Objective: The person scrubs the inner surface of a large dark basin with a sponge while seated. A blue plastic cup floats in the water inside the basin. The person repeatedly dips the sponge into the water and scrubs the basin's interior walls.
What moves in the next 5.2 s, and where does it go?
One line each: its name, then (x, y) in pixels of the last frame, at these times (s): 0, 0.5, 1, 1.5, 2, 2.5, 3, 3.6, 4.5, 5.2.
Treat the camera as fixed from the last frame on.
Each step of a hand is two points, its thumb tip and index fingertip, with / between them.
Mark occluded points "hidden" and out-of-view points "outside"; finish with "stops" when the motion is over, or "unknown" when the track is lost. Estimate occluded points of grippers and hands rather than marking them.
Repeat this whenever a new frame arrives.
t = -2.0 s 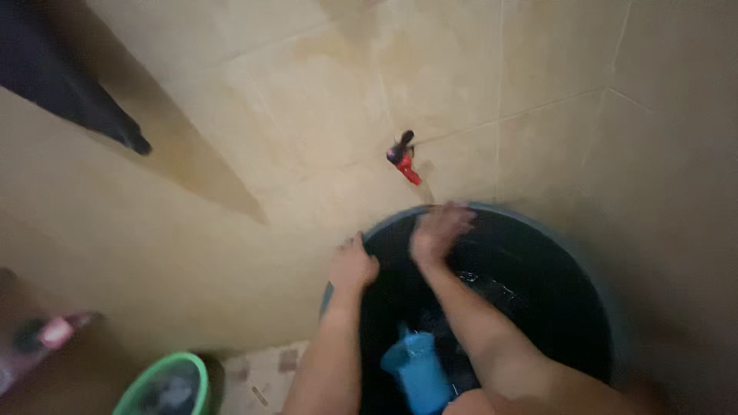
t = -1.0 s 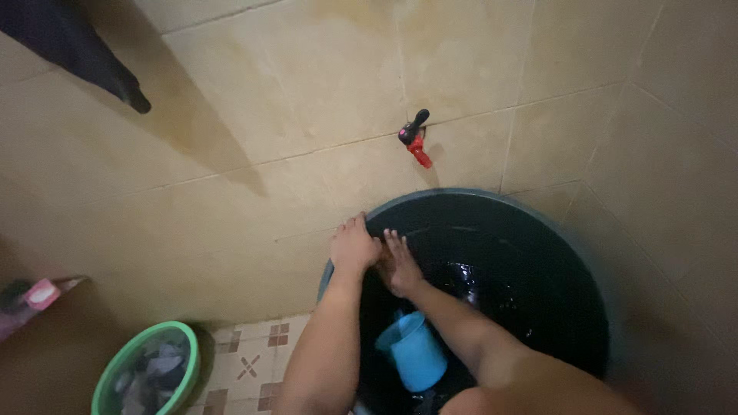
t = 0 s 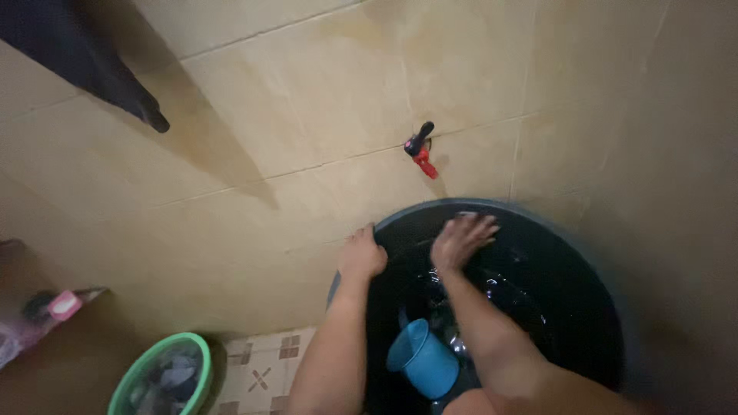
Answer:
small scrubbing sponge: (467, 220) (435, 241) (430, 232) (407, 215) (464, 202) (458, 201) (460, 195) (473, 198) (427, 207) (407, 210)
right hand: (446, 224)/(471, 211) (419, 251)/(427, 236) (423, 249)/(435, 229) (397, 225)/(404, 215) (433, 206)/(447, 192) (452, 212)/(453, 200) (471, 214)/(447, 196) (483, 213)/(459, 194) (430, 222)/(414, 204) (409, 224)/(397, 210)

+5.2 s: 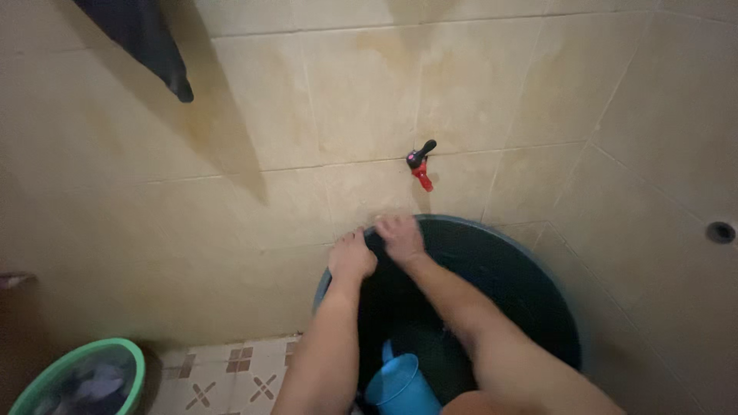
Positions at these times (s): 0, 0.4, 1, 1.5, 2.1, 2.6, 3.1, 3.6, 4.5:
small scrubbing sponge: (387, 224) (459, 226) (455, 220) (437, 221) (433, 218) (409, 216) (373, 227) (379, 246) (395, 251)
right hand: (388, 236)/(378, 223) (453, 235)/(444, 216) (454, 233)/(444, 217) (432, 229)/(424, 218) (435, 227)/(422, 213) (412, 231)/(399, 221) (378, 236)/(370, 221) (378, 236)/(382, 244) (392, 253)/(393, 262)

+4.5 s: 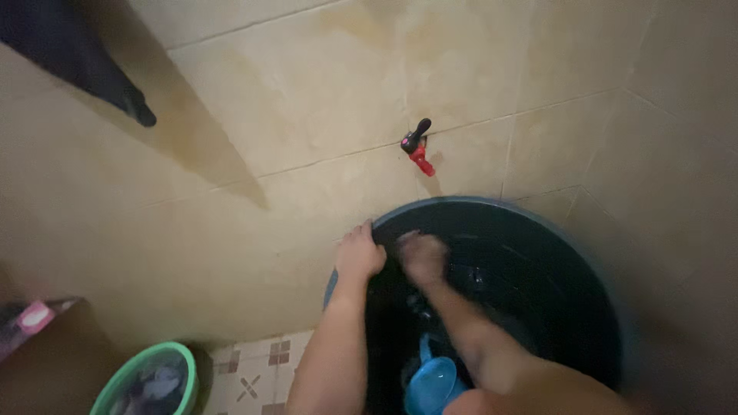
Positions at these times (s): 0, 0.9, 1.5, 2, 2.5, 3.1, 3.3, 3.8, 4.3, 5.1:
small scrubbing sponge: (412, 241) (432, 237) (461, 238) (426, 206) (397, 209) (429, 219) (407, 229) (465, 234) (437, 215) (460, 203)
left hand: (379, 245)/(366, 218) (391, 239)/(367, 209) (393, 236)/(367, 206) (389, 226)/(365, 205) (387, 221)/(366, 202) (388, 223)/(367, 205) (386, 227)/(369, 211) (388, 226)/(368, 208) (386, 223)/(366, 209) (381, 221)/(366, 207)
right hand: (409, 243)/(411, 253) (420, 246)/(430, 237) (429, 240)/(447, 226) (410, 219)/(424, 201) (396, 217)/(397, 209) (415, 226)/(423, 208) (409, 240)/(409, 225) (447, 235)/(468, 221) (421, 222)/(446, 205) (475, 217)/(450, 197)

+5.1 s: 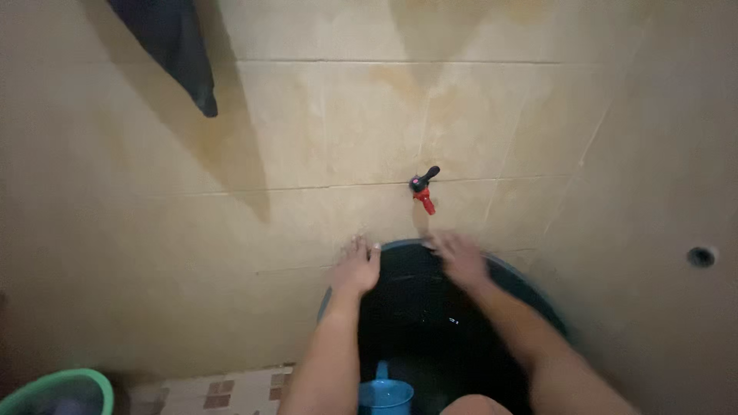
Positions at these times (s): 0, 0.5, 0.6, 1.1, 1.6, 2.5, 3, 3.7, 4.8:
small scrubbing sponge: (438, 243) (400, 241) (441, 240) (391, 239) (391, 245) (383, 279) (391, 271) hidden (386, 250)
right hand: (450, 257)/(430, 237) (405, 250)/(388, 237) (446, 252)/(426, 234) (396, 254)/(381, 240) (389, 256)/(379, 239) (375, 279)/(382, 272) (385, 277)/(389, 279) (358, 288)/(358, 266) (379, 262)/(374, 248)

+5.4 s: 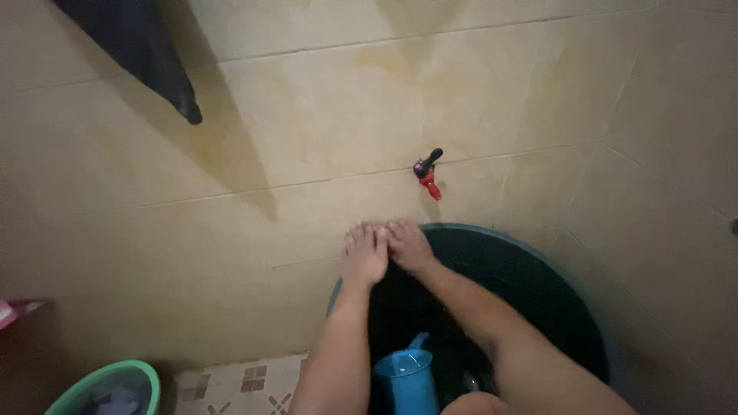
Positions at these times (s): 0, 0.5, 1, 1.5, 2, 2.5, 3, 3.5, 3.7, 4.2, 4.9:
small scrubbing sponge: (395, 232) (402, 231) (399, 238) (395, 245) (398, 259) (463, 240) (432, 235) (401, 237) (442, 223) (442, 227) (480, 234)
left hand: (383, 232)/(364, 221) (382, 231)/(365, 221) (381, 230)/(364, 221) (383, 229)/(364, 219) (379, 232)/(363, 221) (380, 232)/(364, 222) (380, 233)/(364, 223) (382, 234)/(365, 221) (380, 232)/(365, 223) (379, 256)/(365, 240) (354, 267)/(354, 255)
right hand: (390, 250)/(384, 230) (395, 245)/(392, 232) (394, 241)/(390, 236) (384, 241)/(385, 245) (393, 272)/(397, 253) (445, 240)/(475, 236) (412, 246)/(431, 228) (392, 247)/(397, 233) (431, 237)/(434, 225) (439, 238)/(437, 215) (476, 247)/(479, 218)

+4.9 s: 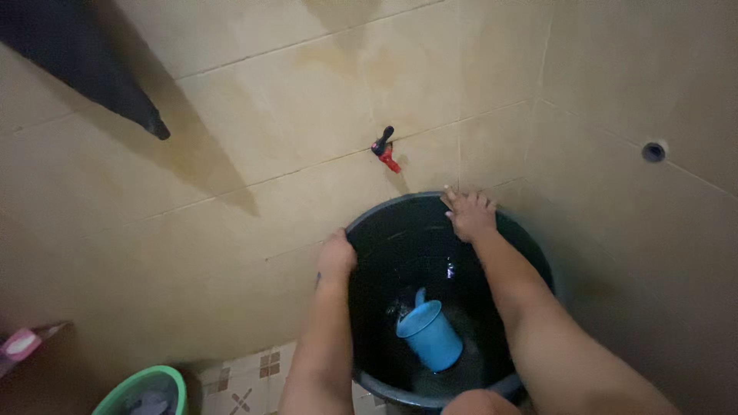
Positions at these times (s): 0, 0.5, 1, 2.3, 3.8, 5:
small scrubbing sponge: (451, 202) (435, 204) (460, 205) (374, 257) (380, 209) (404, 226)
large dark basin: (444, 300) (449, 302) (440, 304) (457, 294) (449, 280) (448, 286)
left hand: (342, 246)/(341, 236) (342, 264)/(326, 253) (377, 224)/(362, 223) (364, 229)/(346, 210) (337, 238)/(313, 218) (350, 239)/(327, 223)
right hand: (449, 214)/(449, 188) (437, 215)/(434, 188) (470, 213)/(464, 186) (360, 277)/(359, 261) (369, 214)/(368, 208) (387, 237)/(393, 218)

